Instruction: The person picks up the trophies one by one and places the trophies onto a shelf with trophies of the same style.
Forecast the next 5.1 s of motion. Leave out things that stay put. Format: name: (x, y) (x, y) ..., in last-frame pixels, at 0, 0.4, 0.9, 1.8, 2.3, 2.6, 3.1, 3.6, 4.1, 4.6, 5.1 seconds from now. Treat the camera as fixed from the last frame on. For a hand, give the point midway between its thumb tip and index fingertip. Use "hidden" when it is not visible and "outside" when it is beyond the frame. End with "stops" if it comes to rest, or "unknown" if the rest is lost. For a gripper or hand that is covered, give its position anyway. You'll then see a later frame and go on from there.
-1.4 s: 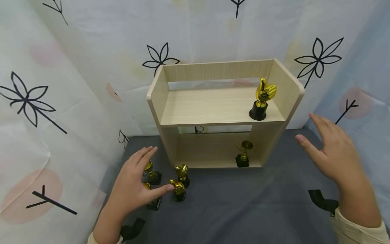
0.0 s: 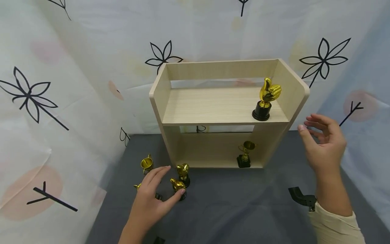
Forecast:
right hand: (306, 121) (303, 117) (297, 115) (293, 112) (291, 112) (292, 112) (291, 113) stops

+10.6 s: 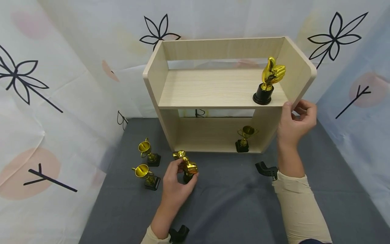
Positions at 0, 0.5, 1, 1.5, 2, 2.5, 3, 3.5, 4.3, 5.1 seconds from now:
gold thumbs-up trophy with black base: (190, 171) (193, 169) (197, 168) (198, 168) (197, 165) (198, 163) (198, 162) (197, 160) (194, 155) (196, 153)
left hand: (191, 168) (194, 166) (198, 166) (200, 166) (198, 163) (199, 161) (199, 160) (198, 157) (195, 153) (195, 151)

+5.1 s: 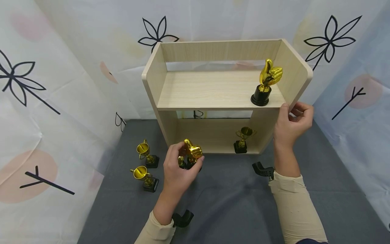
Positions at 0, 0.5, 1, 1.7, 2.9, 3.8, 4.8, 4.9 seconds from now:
gold thumbs-up trophy with black base: (194, 154) (195, 152) (195, 151) (197, 150) (200, 145) (203, 140) (208, 132) (207, 132)
left hand: (194, 152) (195, 150) (196, 149) (196, 148) (201, 142) (205, 137) (208, 129) (208, 127)

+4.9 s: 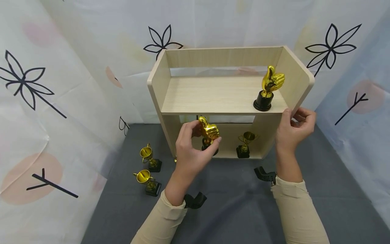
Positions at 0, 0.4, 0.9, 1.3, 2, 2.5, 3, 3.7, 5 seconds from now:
gold thumbs-up trophy with black base: (210, 136) (212, 131) (213, 127) (214, 123) (218, 118) (214, 111) (207, 105) (200, 97) (192, 95)
left hand: (211, 131) (212, 126) (214, 122) (215, 119) (219, 113) (215, 106) (208, 98) (200, 91) (189, 89)

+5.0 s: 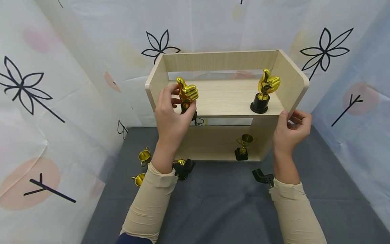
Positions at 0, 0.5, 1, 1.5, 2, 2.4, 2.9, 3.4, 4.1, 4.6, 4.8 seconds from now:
gold thumbs-up trophy with black base: (189, 98) (187, 95) (185, 93) stops
left hand: (186, 92) (185, 91) (183, 88) (183, 87) (184, 88) (184, 91) (184, 93) (185, 100) (181, 111) (179, 119) (179, 123)

